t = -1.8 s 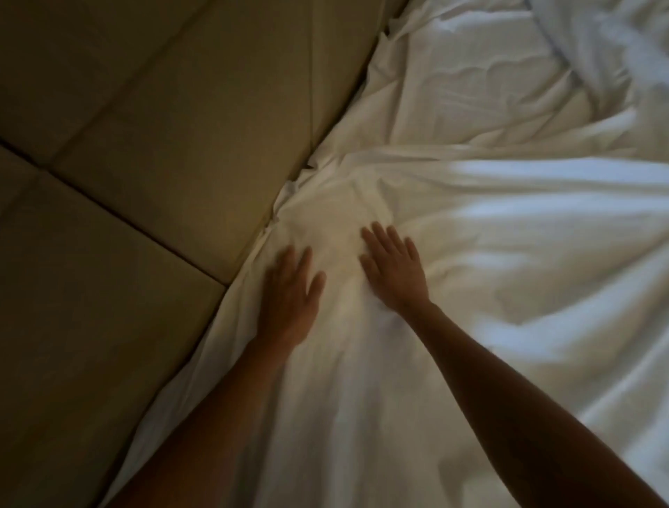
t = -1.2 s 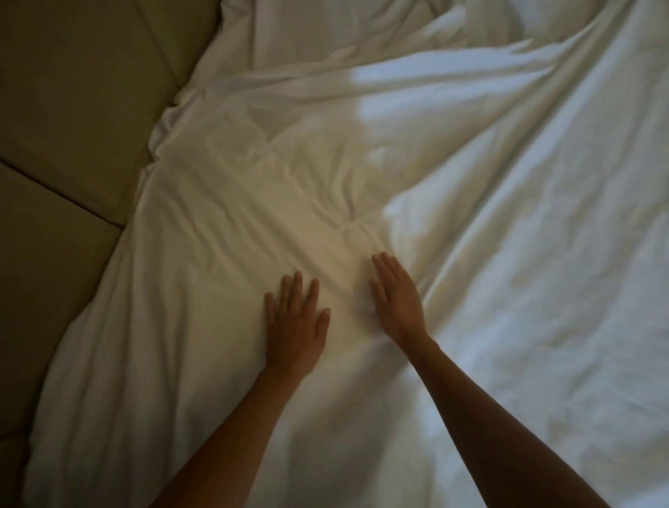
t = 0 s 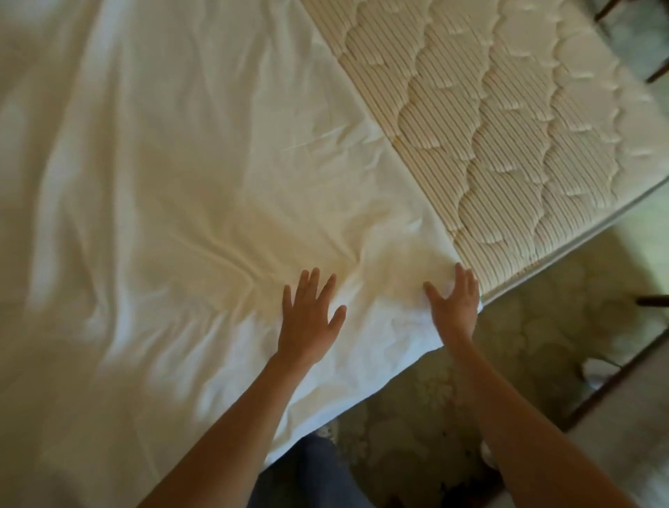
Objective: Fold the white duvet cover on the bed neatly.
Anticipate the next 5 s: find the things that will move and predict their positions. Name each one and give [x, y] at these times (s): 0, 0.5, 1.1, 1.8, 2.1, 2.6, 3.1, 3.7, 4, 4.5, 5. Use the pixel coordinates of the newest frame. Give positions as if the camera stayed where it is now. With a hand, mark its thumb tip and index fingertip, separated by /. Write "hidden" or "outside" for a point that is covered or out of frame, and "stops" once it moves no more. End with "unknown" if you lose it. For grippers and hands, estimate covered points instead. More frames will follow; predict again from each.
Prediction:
white duvet cover: [178, 199] [226, 191] [260, 194] [249, 192] [249, 192] [249, 192] [217, 250] [232, 291] [249, 286] [244, 293] [237, 298]
left hand: [343, 305]/[333, 273] [397, 301]/[385, 271] [406, 307]/[389, 274] [387, 322]/[377, 288] [357, 325]/[345, 302] [283, 336]/[256, 309] [347, 391]/[316, 375] [299, 432]/[296, 415] [286, 420]/[286, 403] [281, 461]/[283, 443] [276, 488]/[276, 464]
right hand: [427, 283]/[457, 266] [486, 283]/[488, 299] [486, 287]/[486, 298] [446, 300]/[453, 279] [413, 288]/[423, 267] [345, 297]/[358, 261] [404, 345]/[403, 339] [376, 371]/[369, 372] [371, 366]/[363, 368] [382, 397]/[376, 398] [354, 449]/[344, 435]

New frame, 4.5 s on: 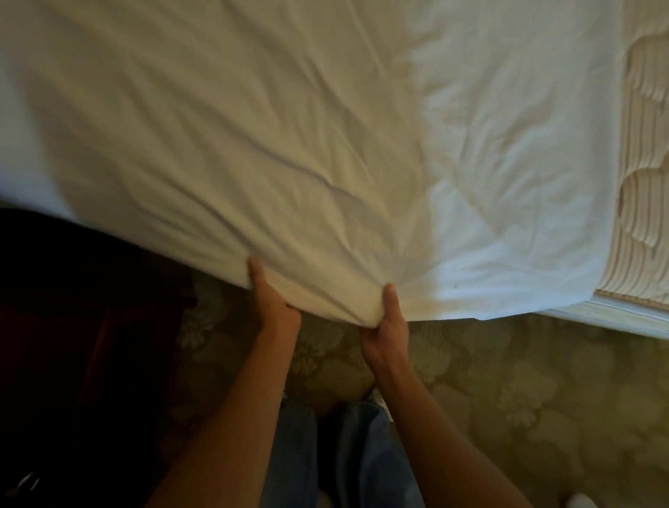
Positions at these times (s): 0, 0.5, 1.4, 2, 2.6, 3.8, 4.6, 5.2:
white duvet cover: [324, 131] [317, 127] [266, 111] [216, 68] [190, 62] [194, 48] [136, 10] [125, 37]
left hand: [254, 259]/[264, 260] [235, 270]/[246, 269] [23, 225]/[53, 217] outside outside outside outside outside
right hand: [382, 288]/[373, 290] [323, 301]/[320, 293] [169, 275]/[199, 273] [69, 262]/[91, 259] outside [85, 235]/[101, 242] outside outside

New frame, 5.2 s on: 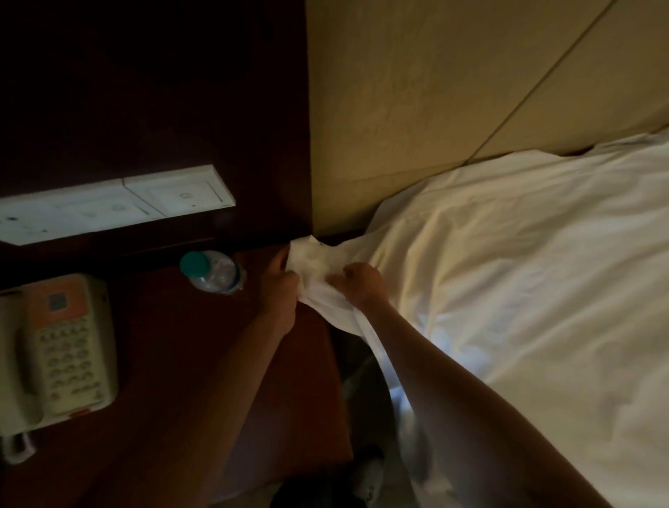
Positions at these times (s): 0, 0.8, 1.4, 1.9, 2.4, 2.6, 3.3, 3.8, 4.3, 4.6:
white duvet cover: [554, 304] [567, 298] [561, 299] [570, 302] [609, 372] [609, 372] [572, 434] [573, 442] outside outside
left hand: [293, 280]/[294, 247] [291, 196]/[285, 214] [295, 243]/[317, 245] [318, 253]/[319, 249] [388, 362]/[381, 350] [436, 434]/[433, 421] outside outside outside outside
right hand: [328, 275]/[343, 286] [396, 204]/[386, 225] [322, 231]/[320, 224] [408, 252]/[367, 252] [463, 457]/[455, 439] outside outside outside outside outside

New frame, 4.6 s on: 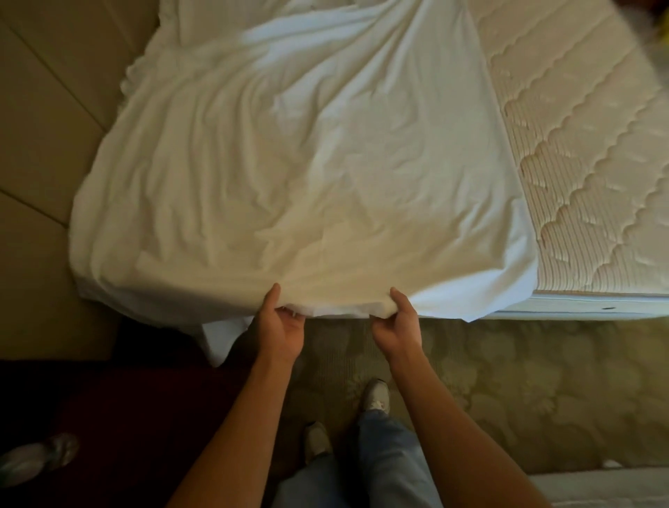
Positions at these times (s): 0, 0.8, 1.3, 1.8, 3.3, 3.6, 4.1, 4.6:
white duvet cover: [314, 136] [326, 59] [324, 6] outside [318, 36] [318, 39] [322, 32] [348, 44]
left hand: [279, 287]/[284, 277] [237, 169]/[246, 168] [257, 86]/[256, 92] [254, 29]/[259, 32] [289, 57]/[293, 61] [304, 73]/[300, 74] [337, 82]/[337, 75] [389, 141]/[377, 161]
right hand: [384, 292]/[382, 291] [415, 188]/[411, 189] [427, 87]/[432, 85] [406, 33]/[408, 27] [367, 70]/[366, 75] [356, 77]/[365, 75] [382, 91]/[389, 92] [430, 160]/[441, 177]

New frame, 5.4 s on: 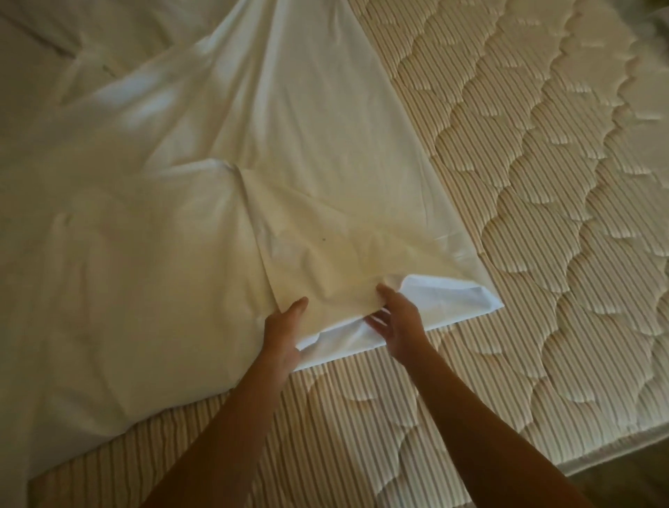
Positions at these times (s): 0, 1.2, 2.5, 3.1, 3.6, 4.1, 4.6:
white duvet cover: [188, 178] [261, 75] [271, 113] [205, 195] [205, 195] outside outside
left hand: [312, 294]/[300, 300] [363, 103]/[364, 105] [367, 178]/[361, 158] [292, 250]/[278, 235] [106, 421]/[112, 412] outside/[19, 502] outside
right hand: [374, 289]/[373, 289] [420, 147]/[404, 151] [421, 199]/[430, 185] [343, 232]/[350, 212] [153, 360]/[172, 338] outside/[5, 459] [35, 433]/[38, 434]

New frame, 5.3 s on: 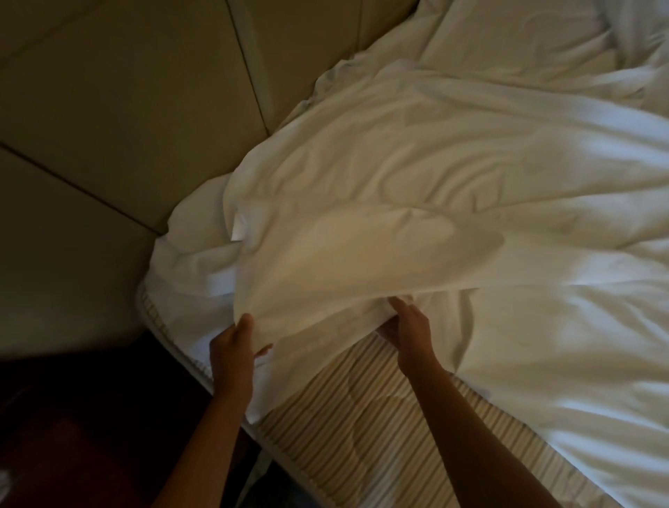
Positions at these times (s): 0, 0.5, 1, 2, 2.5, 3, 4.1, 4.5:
white duvet cover: [460, 189] [459, 210] [439, 210] [407, 225] [407, 227] [410, 226] [530, 50] [494, 84]
left hand: [247, 316]/[256, 317] [243, 299]/[250, 290] [244, 321]/[253, 324] [235, 346]/[245, 347] [215, 326]/[208, 311] [240, 330]/[243, 326] outside [382, 89]/[381, 79]
right hand: [389, 300]/[386, 301] [341, 335]/[346, 351] [293, 378]/[296, 347] [259, 376]/[263, 354] [273, 338]/[273, 338] [276, 328]/[277, 323] outside/[434, 10] [409, 33]/[408, 54]

